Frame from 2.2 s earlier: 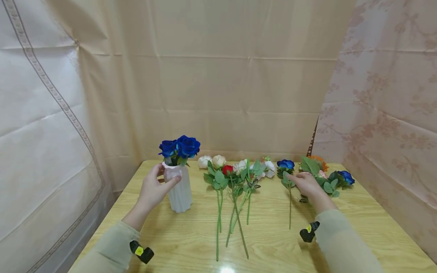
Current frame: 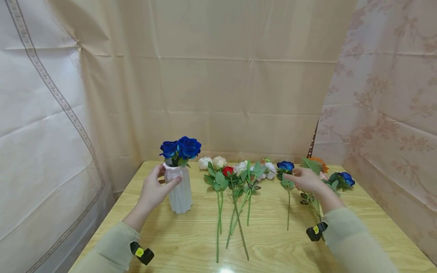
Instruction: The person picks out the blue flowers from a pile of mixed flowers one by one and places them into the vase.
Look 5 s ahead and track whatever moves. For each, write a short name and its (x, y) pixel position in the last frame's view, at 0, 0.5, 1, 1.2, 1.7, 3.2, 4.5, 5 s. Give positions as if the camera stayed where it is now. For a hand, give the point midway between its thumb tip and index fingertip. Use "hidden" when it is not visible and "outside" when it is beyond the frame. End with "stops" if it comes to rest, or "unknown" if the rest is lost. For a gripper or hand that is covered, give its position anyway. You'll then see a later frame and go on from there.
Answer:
blue rose: (287, 181) (287, 181) (287, 181) (287, 181) (286, 181) (284, 179) (288, 157) (289, 152)
right hand: (288, 172) (287, 186) (289, 191) (289, 193) (288, 200) (286, 196) (285, 178) (282, 171)

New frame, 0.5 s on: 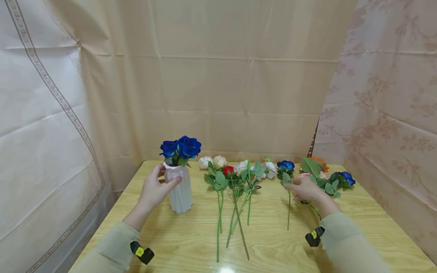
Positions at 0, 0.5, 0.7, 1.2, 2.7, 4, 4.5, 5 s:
blue rose: (287, 179) (287, 179) (287, 179) (286, 181) (284, 179) (289, 156) (289, 151) (290, 150)
right hand: (287, 185) (289, 191) (289, 193) (289, 200) (287, 196) (285, 178) (283, 171) (282, 169)

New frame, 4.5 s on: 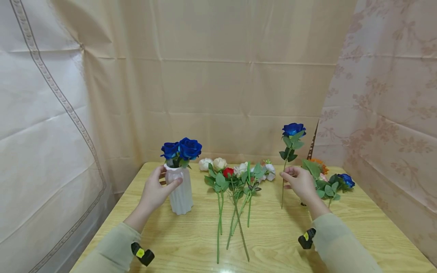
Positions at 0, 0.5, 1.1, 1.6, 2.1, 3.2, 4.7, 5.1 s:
blue rose: (289, 152) (290, 151) (290, 151) (287, 151) (283, 151) (278, 152) (267, 154) (265, 156)
left hand: (177, 171) (177, 171) (177, 171) (175, 170) (175, 174) (203, 180) (232, 168) (238, 165)
right hand: (282, 172) (282, 170) (282, 171) (280, 171) (276, 171) (270, 172) (260, 176) (257, 177)

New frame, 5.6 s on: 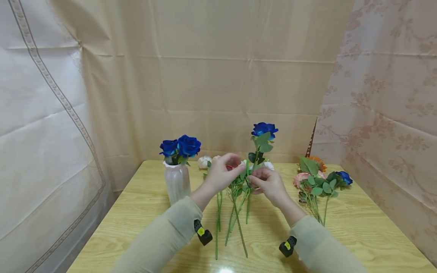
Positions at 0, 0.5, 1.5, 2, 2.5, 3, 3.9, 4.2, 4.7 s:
blue rose: (257, 155) (252, 155) (250, 156) (248, 157) (248, 155) (242, 157) (221, 160) (211, 157) (199, 154)
left hand: (244, 163) (247, 162) (248, 168) (248, 169) (245, 168) (240, 169) (220, 173) (212, 172) (200, 170)

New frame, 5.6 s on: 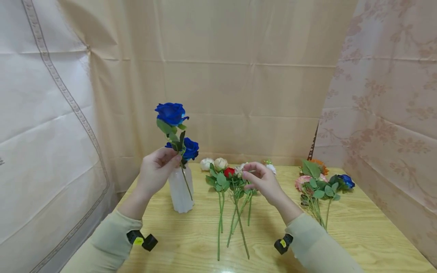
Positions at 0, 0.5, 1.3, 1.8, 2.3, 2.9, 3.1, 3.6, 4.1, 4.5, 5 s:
blue rose: (178, 144) (165, 130) (148, 112) (144, 103) (142, 97) (152, 103) (157, 107) (164, 119) (175, 133) (178, 140) (179, 143)
left hand: (181, 157) (170, 144) (154, 127) (150, 118) (149, 112) (157, 118) (160, 122) (166, 132) (173, 146) (174, 153) (174, 158)
right hand: (244, 171) (239, 167) (231, 162) (230, 158) (224, 157) (215, 161) (214, 163) (216, 167) (217, 170) (216, 173) (216, 174)

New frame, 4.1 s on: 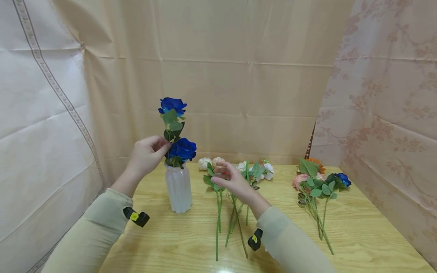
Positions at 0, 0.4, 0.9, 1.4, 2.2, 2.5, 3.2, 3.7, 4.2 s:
blue rose: (172, 133) (176, 139) (177, 143) stops
left hand: (170, 146) (172, 153) (172, 158) (170, 155) (164, 160) (164, 162) (174, 169) (177, 171) (178, 171)
right hand: (215, 170) (214, 173) (214, 174) (216, 168) (227, 166) (233, 167) (246, 168) (258, 167) (275, 162)

